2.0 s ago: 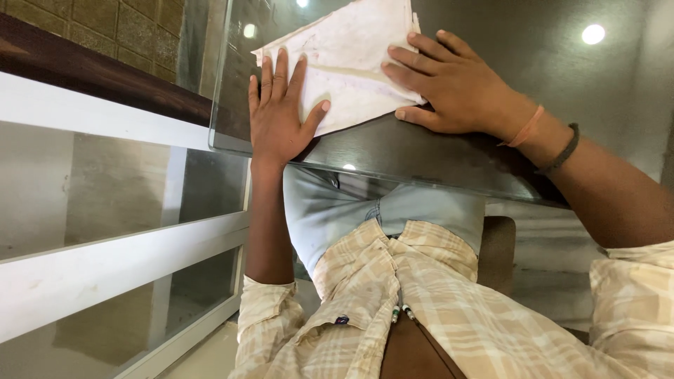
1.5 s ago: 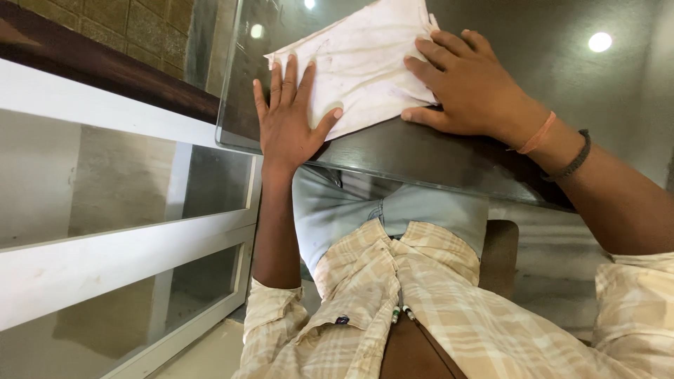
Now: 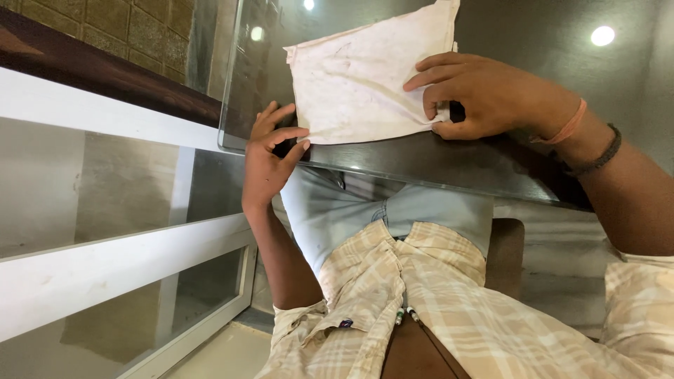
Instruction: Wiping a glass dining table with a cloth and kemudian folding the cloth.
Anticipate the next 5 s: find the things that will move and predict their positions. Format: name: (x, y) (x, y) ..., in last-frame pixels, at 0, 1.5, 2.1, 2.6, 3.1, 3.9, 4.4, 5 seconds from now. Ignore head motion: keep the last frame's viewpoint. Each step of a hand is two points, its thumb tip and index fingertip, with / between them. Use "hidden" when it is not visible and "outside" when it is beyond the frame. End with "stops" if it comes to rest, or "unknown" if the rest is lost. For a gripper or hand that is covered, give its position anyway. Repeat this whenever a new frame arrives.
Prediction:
white cloth: (373, 80) (384, 74) (381, 72) (385, 71) (436, 24) (405, 4) (484, 67) outside
left hand: (309, 143)/(309, 131) (323, 79)/(323, 58) (383, 103)/(367, 57) (383, 103)/(368, 62) (377, 100)/(365, 68) (356, 96)/(340, 68) (370, 90)/(362, 65) (516, 60)/(530, 36)
right hand: (439, 124)/(442, 118) (403, 86)/(395, 73) (401, 111)/(389, 61) (405, 109)/(394, 59) (421, 70)/(448, 2) (362, 68)/(351, 25) (448, 138)/(431, 99) outside

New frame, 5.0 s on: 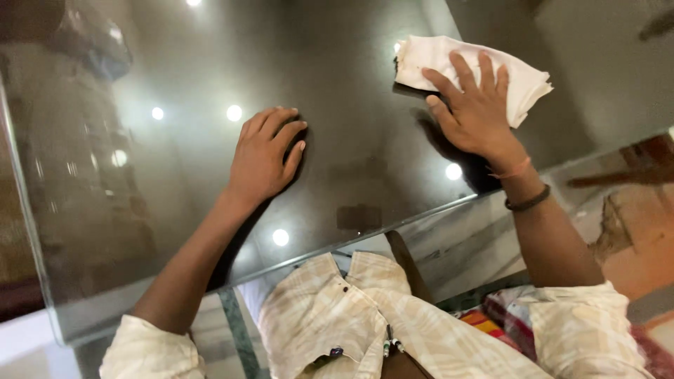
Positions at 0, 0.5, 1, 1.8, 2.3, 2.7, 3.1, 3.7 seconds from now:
white cloth: (472, 76) (439, 139) (546, 96) (533, 125) (517, 130) (503, 135) (479, 130) (458, 140)
left hand: (303, 146)/(303, 127) (319, 133)/(321, 110) (321, 137)/(321, 113) (322, 134)/(323, 111) stops
right hand: (429, 105)/(425, 73) (391, 170)/(395, 135) (498, 96)/(526, 69) (490, 142)/(506, 109) unknown

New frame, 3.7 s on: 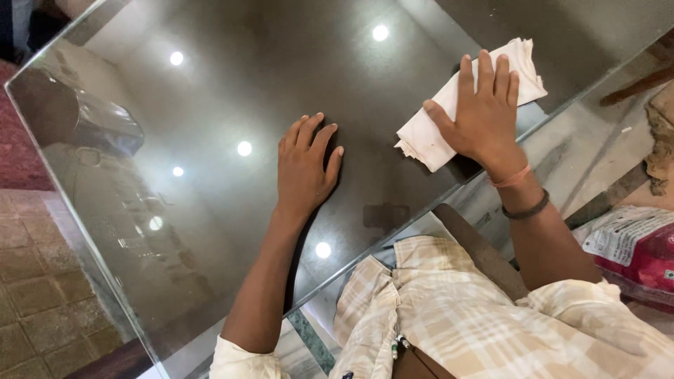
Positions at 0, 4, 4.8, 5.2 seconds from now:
white cloth: (471, 105) (591, 54) (412, 108) (415, 130)
right hand: (429, 106)/(468, 62) (523, 38)/(533, 43) (382, 127)/(387, 75) (398, 162)/(387, 116)

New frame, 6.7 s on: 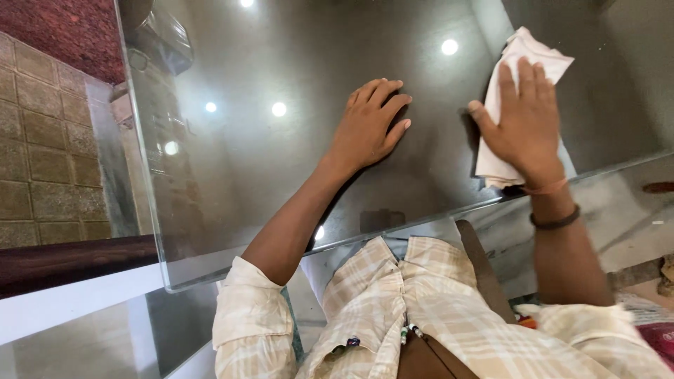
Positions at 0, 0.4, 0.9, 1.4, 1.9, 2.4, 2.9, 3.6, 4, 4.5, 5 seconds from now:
white cloth: (516, 108) (448, 145) (504, 127) (449, 143) (435, 151) (434, 151) (466, 130) (454, 142) (445, 141) (470, 135) (446, 152)
left hand: (407, 122)/(407, 99) (406, 122)/(406, 97) (407, 121)/(406, 97) (406, 121)/(406, 97) (403, 115)/(405, 82) (405, 118)/(406, 86) (408, 120)/(407, 93) (406, 121)/(406, 95) stops
right hand: (474, 105)/(506, 66) (408, 157)/(427, 108) (459, 134)/(480, 88) (404, 152)/(427, 104) (398, 161)/(412, 113) (400, 163)/(409, 116) (429, 145)/(429, 99) (420, 157)/(419, 112) (410, 152)/(418, 106) (429, 145)/(437, 100) (413, 172)/(418, 124)

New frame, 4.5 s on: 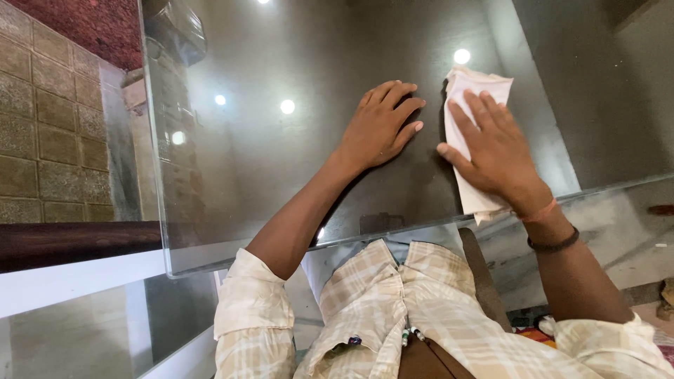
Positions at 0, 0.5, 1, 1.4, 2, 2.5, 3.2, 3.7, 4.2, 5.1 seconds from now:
white cloth: (481, 144) (457, 159) (497, 138) (454, 148) (477, 139) (474, 157) (559, 120) (581, 113) (576, 116) (573, 117)
right hand: (440, 150)/(451, 107) (423, 176)/(431, 129) (454, 144)/(471, 100) (416, 157)/(431, 113) (436, 145)/(450, 101) (439, 172)/(447, 125) (517, 115)/(545, 73) (538, 102)/(576, 68) (532, 93)/(567, 69) (526, 99)/(551, 71)

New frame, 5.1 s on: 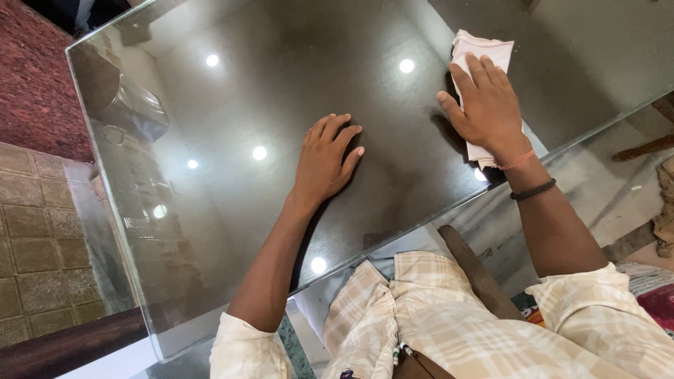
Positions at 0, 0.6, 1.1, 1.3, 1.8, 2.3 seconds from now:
white cloth: (488, 100) (467, 110) (473, 107) (461, 126) (451, 132) (396, 159)
left hand: (360, 150)/(356, 130) (359, 151)/(356, 131) (360, 150)/(355, 130) (359, 149)/(355, 129) (355, 148)/(352, 127) (351, 146)/(345, 115)
right hand: (442, 96)/(456, 65) (432, 117)/(430, 84) (428, 107)/(445, 67) (418, 134)/(427, 92) (408, 140)/(412, 102) (357, 177)/(354, 136)

